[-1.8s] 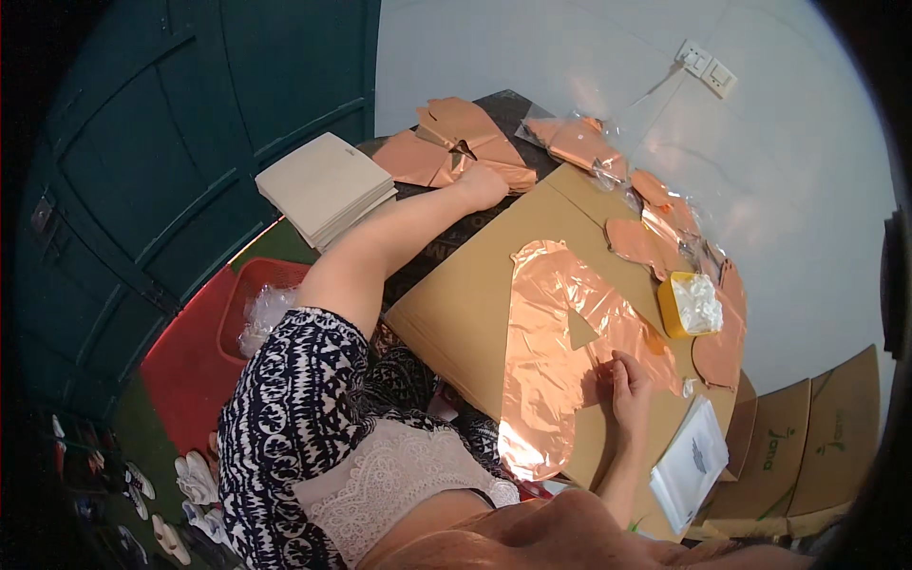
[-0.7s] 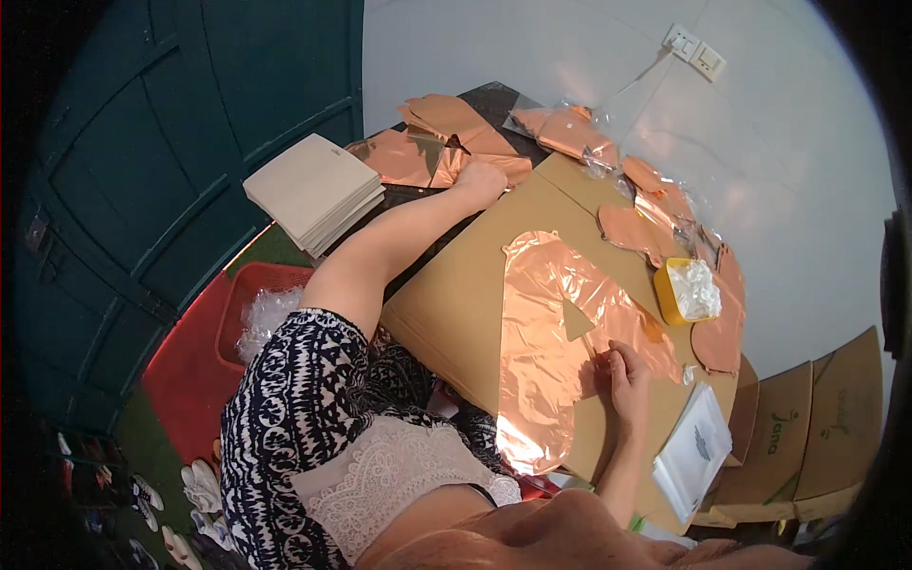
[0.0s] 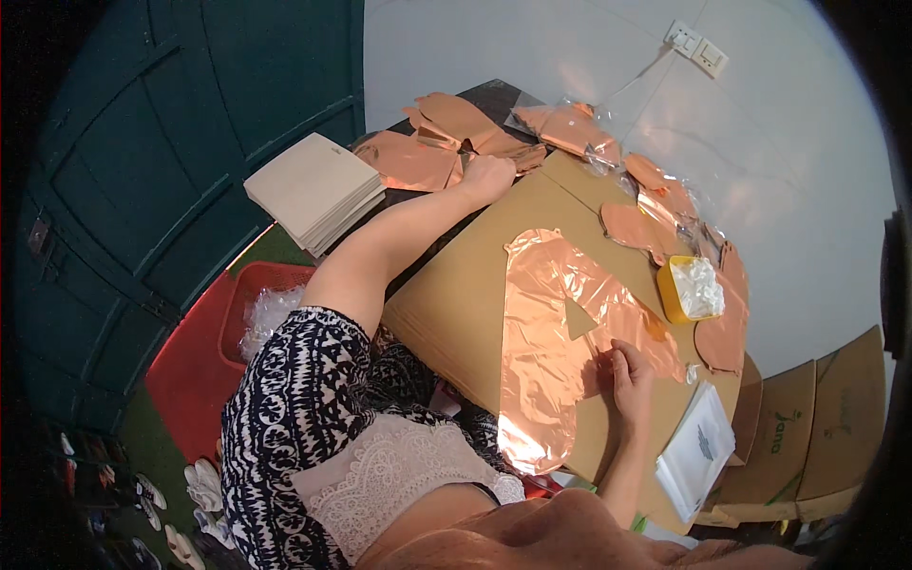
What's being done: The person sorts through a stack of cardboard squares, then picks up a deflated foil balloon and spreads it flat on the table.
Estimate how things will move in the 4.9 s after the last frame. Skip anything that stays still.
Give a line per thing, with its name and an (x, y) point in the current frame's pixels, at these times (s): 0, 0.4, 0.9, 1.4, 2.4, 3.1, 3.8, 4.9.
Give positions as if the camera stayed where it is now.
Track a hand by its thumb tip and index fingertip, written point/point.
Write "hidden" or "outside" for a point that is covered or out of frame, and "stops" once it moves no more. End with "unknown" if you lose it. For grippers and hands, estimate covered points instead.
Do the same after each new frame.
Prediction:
copper foil letter A balloon: (574, 321) (574, 321) (574, 321) (571, 326) (543, 318) (541, 312) (539, 321) (539, 321)
left hand: (502, 176)/(497, 176) (508, 198)/(494, 192) (517, 197)/(483, 177) (522, 235)/(516, 223) (520, 302)/(532, 254) (540, 264)/(533, 248) (602, 232)/(598, 233) (606, 227)/(603, 228)
right hand: (617, 355)/(613, 345) (616, 355)/(613, 346) (616, 354)/(612, 345) (618, 353)/(615, 341) (580, 357)/(601, 327) (577, 358)/(594, 331) (573, 359)/(591, 330) unknown

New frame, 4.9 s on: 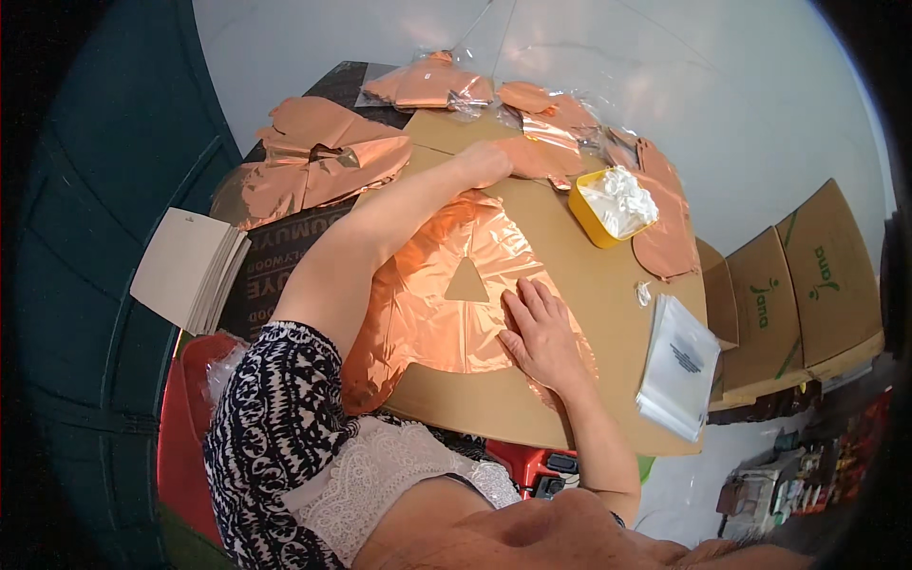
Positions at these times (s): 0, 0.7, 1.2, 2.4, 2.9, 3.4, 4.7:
stack of copper foil letter T balloons: (546, 142) (531, 143) (517, 173) (499, 197) (489, 113) (481, 131) (492, 126)
left hand: (498, 170)/(495, 171) (504, 159)/(502, 157) (505, 212)/(505, 203) (501, 120)/(505, 113) (498, 49)/(501, 39) (457, 75)/(458, 68) (484, 149)/(459, 125)

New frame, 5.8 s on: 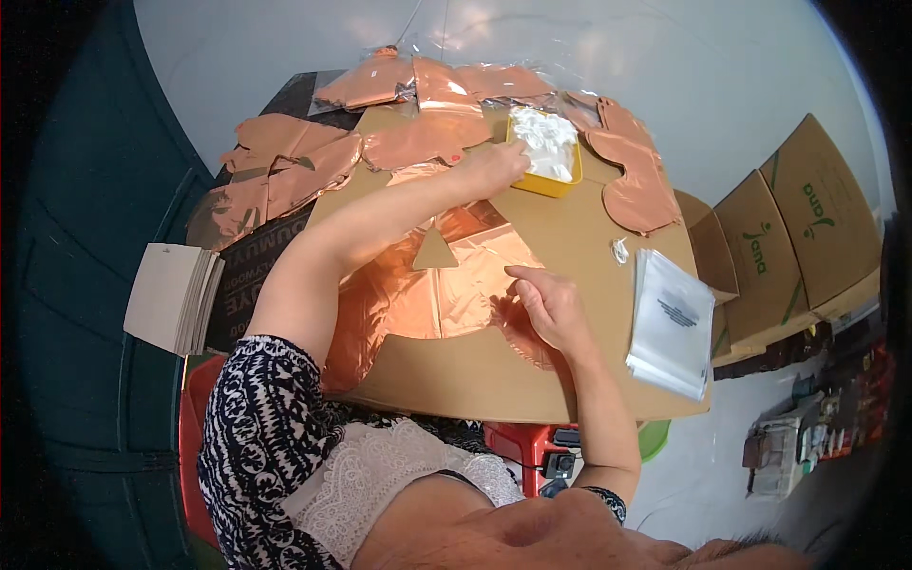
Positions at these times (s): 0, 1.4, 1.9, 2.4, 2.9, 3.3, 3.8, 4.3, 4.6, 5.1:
copper foil letter A balloon: (436, 268) (440, 287) (425, 291) (428, 288) (427, 287) (433, 290) (437, 287) stops
left hand: (520, 174)/(515, 169) (350, 296)/(337, 276) (321, 218)/(316, 224) (330, 236)/(320, 239) (366, 270)/(360, 223) unknown
right hand: (523, 281)/(514, 271) (497, 326)/(502, 288) (451, 287)/(446, 248) (450, 294)/(444, 254) (447, 287)/(448, 249) (471, 301)/(477, 264) (532, 263)/(545, 233) (715, 302)/(717, 316) (710, 300)/(711, 316) (707, 300)/(710, 314)

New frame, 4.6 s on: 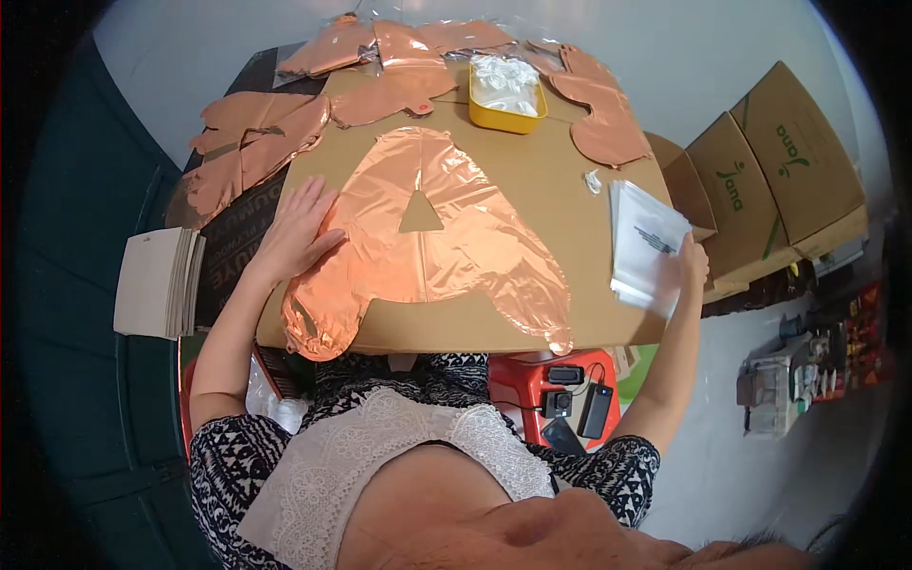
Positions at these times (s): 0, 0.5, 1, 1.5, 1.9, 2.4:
right hand: (688, 232)/(690, 249) (684, 232)/(689, 247) (692, 237)/(686, 245) (684, 236)/(685, 237) (605, 161)/(606, 159) (418, 157)/(432, 160)

